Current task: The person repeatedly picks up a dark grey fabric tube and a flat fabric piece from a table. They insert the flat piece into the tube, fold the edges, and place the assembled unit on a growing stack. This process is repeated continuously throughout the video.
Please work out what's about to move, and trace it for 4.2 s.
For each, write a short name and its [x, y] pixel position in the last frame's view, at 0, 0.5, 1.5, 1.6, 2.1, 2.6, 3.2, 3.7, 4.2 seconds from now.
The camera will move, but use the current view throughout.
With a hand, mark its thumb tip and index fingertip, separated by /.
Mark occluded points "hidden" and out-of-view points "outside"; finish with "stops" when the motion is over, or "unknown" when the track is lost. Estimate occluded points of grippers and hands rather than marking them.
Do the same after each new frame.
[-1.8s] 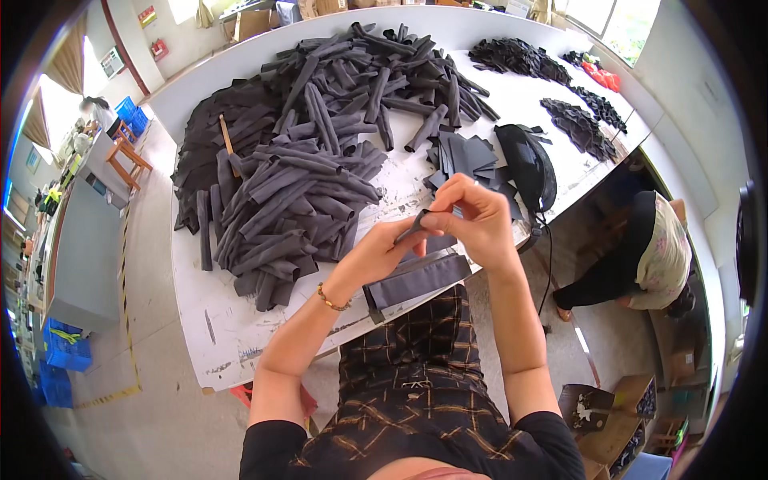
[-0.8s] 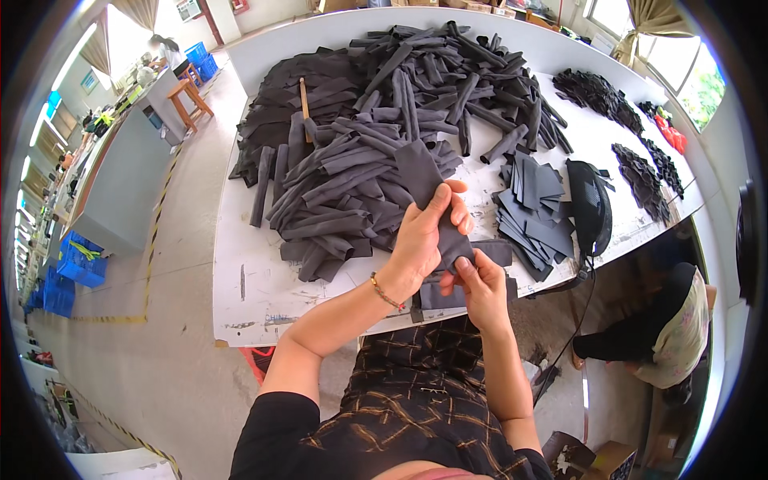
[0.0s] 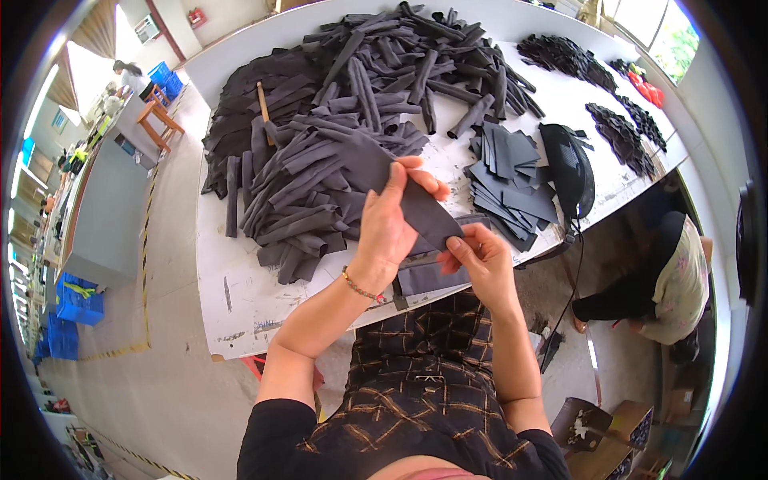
dark grey fabric tube: [402, 194] [411, 211] [433, 236] [439, 236] stops
left hand: [389, 163]/[416, 161] [357, 188]/[364, 174] [393, 236]/[385, 230] [385, 249]/[381, 241] [347, 332]/[350, 323] [343, 336]/[345, 330] [342, 330]/[343, 326] [339, 335]/[339, 332] [339, 332]/[338, 330]
right hand: [455, 238]/[450, 235] [461, 237]/[468, 230] [479, 221]/[488, 222] [488, 217]/[497, 217] [521, 227]/[520, 230] [512, 220]/[514, 226] [510, 214]/[513, 221] [507, 209]/[509, 215] [507, 208]/[509, 214]

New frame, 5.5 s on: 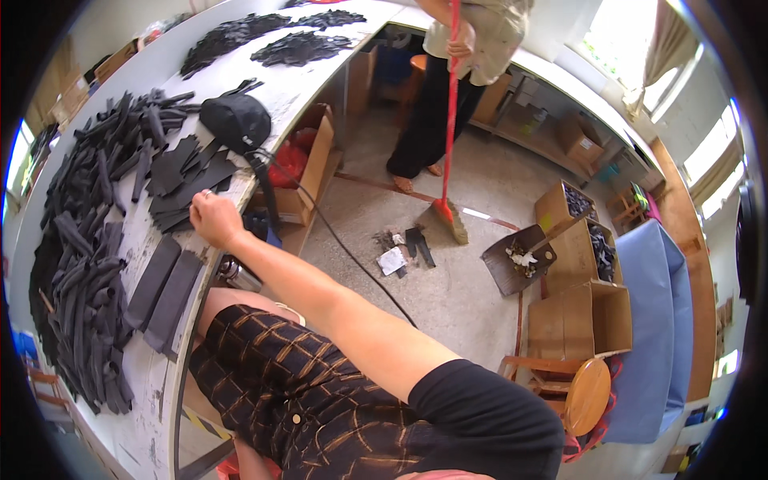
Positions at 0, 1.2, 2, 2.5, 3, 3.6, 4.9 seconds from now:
dark grey fabric tube: [77, 383] [77, 383] [90, 383] [72, 397] [98, 292] [116, 276] [101, 297]
flat black fabric piece: hidden hidden [228, 186] [200, 187] [136, 249] [150, 239] [126, 265]
left hand: [241, 406]/[243, 408] [211, 408]/[211, 409] [87, 391]/[98, 399] [73, 402]/[75, 390] [90, 289]/[91, 277] [104, 268]/[106, 259] [105, 255]/[109, 242]
right hand: [196, 207]/[203, 209] [213, 198]/[222, 201] [230, 192]/[221, 184] [202, 188]/[197, 184] [144, 256]/[144, 240] [161, 255]/[150, 235] [137, 274]/[122, 255]

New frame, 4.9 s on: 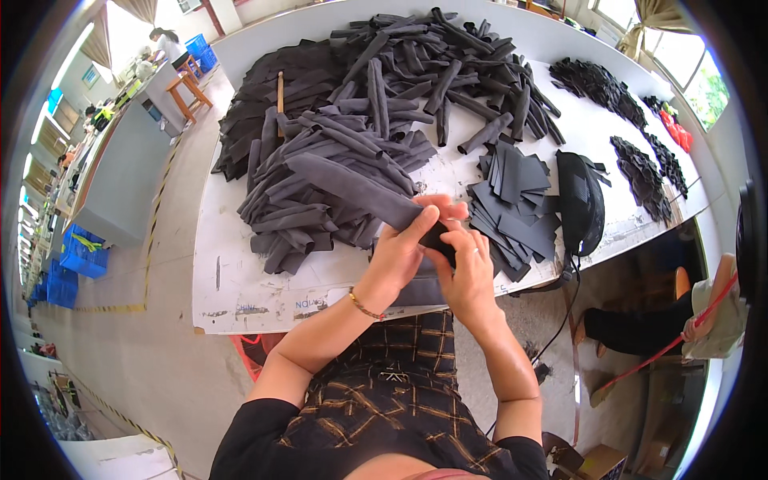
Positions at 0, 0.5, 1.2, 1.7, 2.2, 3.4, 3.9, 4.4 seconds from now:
dark grey fabric tube: [366, 194] [367, 202] [366, 205] [362, 216] [354, 216] [392, 228] [411, 256] [406, 259]
left hand: [432, 210]/[440, 195] [418, 204]/[440, 211] [388, 187]/[413, 188] [390, 202]/[414, 202] [393, 206]/[419, 208] [354, 197]/[362, 193] [267, 201]/[266, 195] [279, 216]/[284, 207]
right hand: [435, 250]/[447, 233] [432, 260]/[436, 241] [442, 258]/[447, 246] [441, 253]/[443, 248] [432, 250]/[433, 244] [462, 221]/[463, 225] [477, 240]/[483, 233] [511, 237]/[521, 220]

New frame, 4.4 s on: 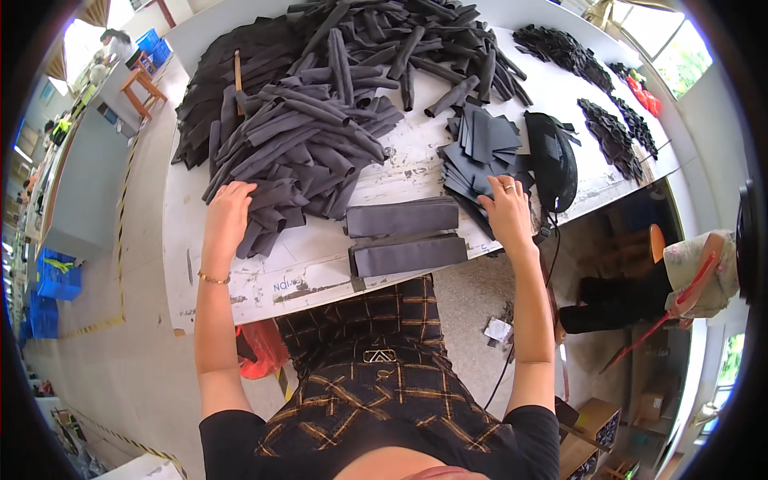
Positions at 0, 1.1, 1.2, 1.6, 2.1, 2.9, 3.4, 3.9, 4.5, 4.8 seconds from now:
dark grey fabric tube: hidden [288, 162] [293, 162] [307, 170] [321, 162] [344, 165] [328, 162] [313, 183] [290, 170] [309, 169]
flat black fabric piece: [498, 188] [445, 192] [432, 198] [402, 192] [403, 192] [394, 193] [400, 187] [384, 206] [381, 197] [385, 208]
left hand: [246, 196]/[251, 186] [293, 159]/[300, 158] [301, 157]/[307, 157] [322, 160]/[329, 152] [317, 148]/[334, 145] [340, 148]/[358, 147] [340, 153]/[350, 141] [360, 162]/[378, 163] [343, 160]/[373, 161] [368, 173]/[383, 182]
right hand: [486, 198]/[495, 181] [435, 206]/[457, 186] [417, 217]/[438, 198] [388, 190]/[398, 195] [405, 207]/[406, 176] [424, 199]/[410, 180] [424, 194]/[411, 176] [372, 201]/[381, 188] [390, 221]/[394, 209] [388, 214]/[389, 204]

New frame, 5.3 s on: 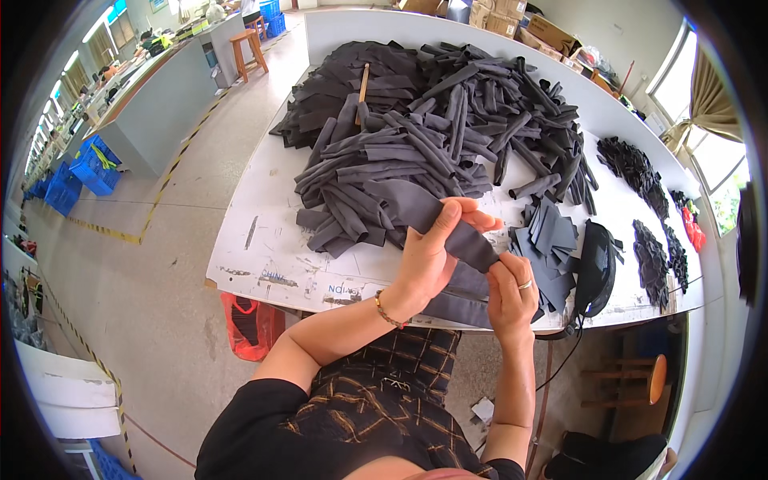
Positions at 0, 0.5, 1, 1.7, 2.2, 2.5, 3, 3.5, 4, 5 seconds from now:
dark grey fabric tube: [430, 218] [427, 226] [431, 221] [443, 233] [448, 228] [463, 233] [464, 237] [473, 306] [468, 308] [449, 305]
left hand: [450, 203]/[470, 205] [454, 220]/[476, 224] [454, 212]/[475, 216] [413, 206]/[423, 199] [429, 205]/[455, 212] [435, 207]/[461, 217] [434, 203]/[456, 208] [439, 279]/[441, 268] [437, 303]/[448, 293] [332, 203]/[324, 210]
right hand: [488, 271]/[493, 265] [481, 275]/[483, 266] [478, 270]/[479, 264] [481, 281]/[483, 276] [470, 266]/[482, 261] [514, 263]/[510, 265] [490, 262]/[486, 266] [507, 315]/[517, 307] [492, 316]/[515, 299] [537, 284]/[548, 272]

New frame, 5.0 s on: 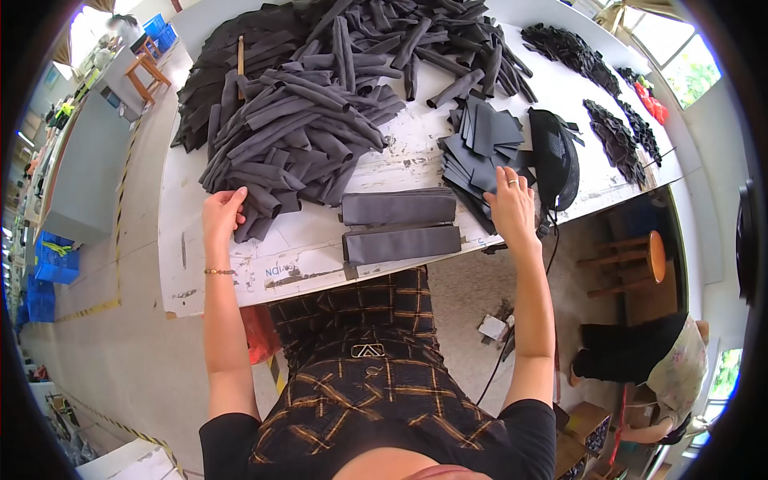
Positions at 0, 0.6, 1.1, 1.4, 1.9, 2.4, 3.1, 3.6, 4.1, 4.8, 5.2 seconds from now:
dark grey fabric tube: [244, 192] [227, 209] [227, 225] [237, 177] [306, 163] [294, 165] [284, 159] [295, 154] [311, 161] [291, 165] [318, 176]
flat black fabric piece: [498, 186] [498, 165] [401, 201] [353, 214] [374, 189] [383, 183] [365, 197] [357, 187] [373, 197] [366, 201] hidden
left hand: [244, 187]/[242, 197] [213, 213]/[215, 208] [217, 222]/[228, 211] [241, 170]/[254, 168] [313, 154]/[323, 155] [336, 163]/[324, 150] [331, 162]/[356, 166] [325, 158]/[350, 151] [344, 156]/[381, 170] [326, 161]/[355, 158] [327, 167]/[357, 164]
right hand: [490, 191]/[498, 175] [509, 179]/[503, 154] [406, 220]/[411, 192] [370, 232]/[358, 200] [386, 203]/[374, 180] [389, 200]/[386, 169] [371, 216]/[370, 200] [366, 207]/[365, 194] [371, 207]/[369, 199] [381, 223]/[380, 212] [385, 231]/[389, 226]

